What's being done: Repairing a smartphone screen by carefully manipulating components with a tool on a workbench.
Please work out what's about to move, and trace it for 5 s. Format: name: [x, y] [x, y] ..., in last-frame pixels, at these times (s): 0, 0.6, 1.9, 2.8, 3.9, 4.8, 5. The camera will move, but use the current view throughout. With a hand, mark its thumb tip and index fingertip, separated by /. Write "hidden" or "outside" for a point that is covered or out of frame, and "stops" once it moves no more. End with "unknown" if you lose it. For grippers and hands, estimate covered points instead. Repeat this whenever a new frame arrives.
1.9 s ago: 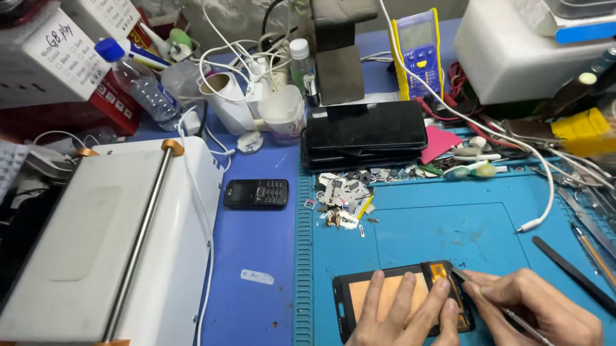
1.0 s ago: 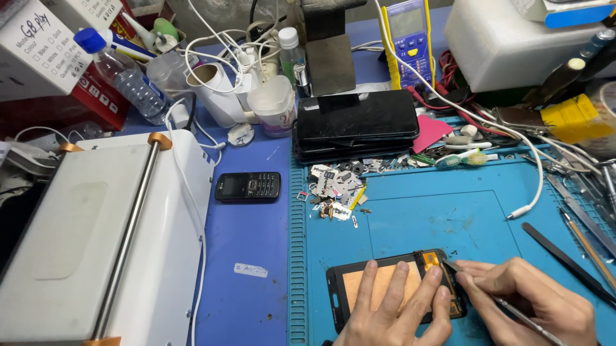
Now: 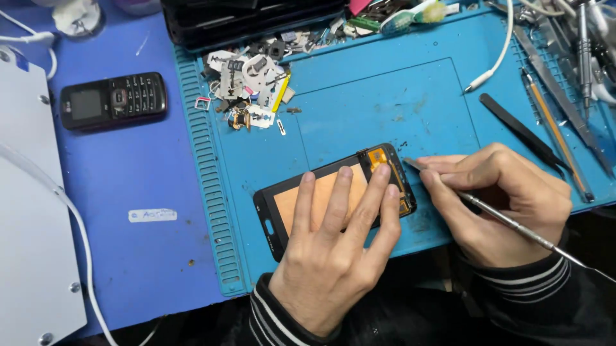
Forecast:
metal scraper knife: [489, 210] [476, 210] [504, 240] [491, 241] [484, 234] stops
right hand: [425, 173]/[456, 192] [414, 178]/[441, 191] [436, 212]/[470, 219] [432, 212]/[460, 224] stops

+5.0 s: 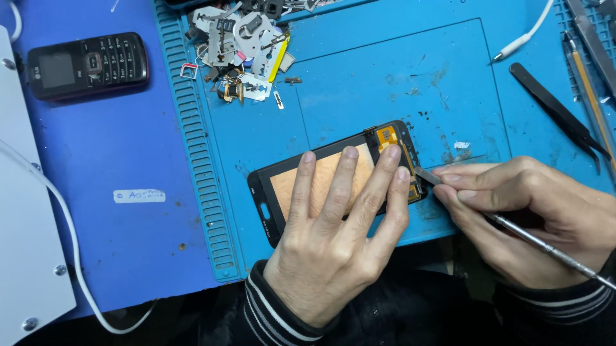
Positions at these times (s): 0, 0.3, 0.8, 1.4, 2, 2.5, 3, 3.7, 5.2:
metal scraper knife: [508, 226] [508, 227] [505, 226] [497, 222] [500, 223] [500, 223] [493, 209] [492, 216] [522, 180]
right hand: [441, 194]/[476, 208] [441, 194]/[474, 206] [439, 196]/[473, 202] [432, 189]/[461, 193] [432, 191]/[460, 197] [435, 192]/[465, 204] [435, 167]/[462, 178] [436, 183]/[460, 180] [447, 167]/[496, 170]

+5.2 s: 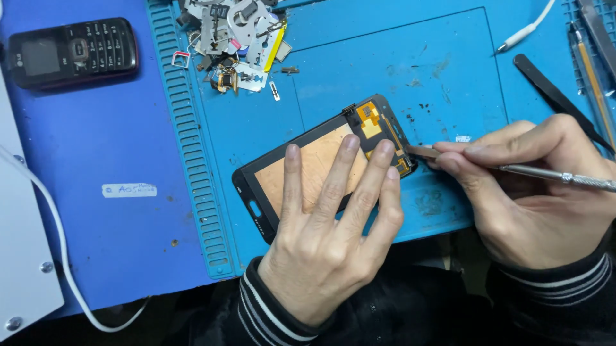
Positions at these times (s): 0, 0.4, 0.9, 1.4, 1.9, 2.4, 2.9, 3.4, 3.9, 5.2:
left hand: [385, 199]/[393, 173] [385, 191]/[392, 175] [385, 194]/[392, 172] [386, 200]/[404, 165] [385, 203]/[402, 159] [383, 204]/[402, 165] [382, 204]/[402, 165] [385, 201]/[397, 174] [386, 199]/[398, 173] [380, 199]/[394, 161]
right hand: [445, 156]/[495, 158] [458, 162]/[509, 152] [455, 165]/[507, 164] [450, 162]/[500, 164] [448, 162]/[497, 164] [450, 162]/[500, 165] [453, 163]/[502, 167] [451, 168]/[501, 171] [452, 164]/[502, 167] [448, 153]/[495, 159]

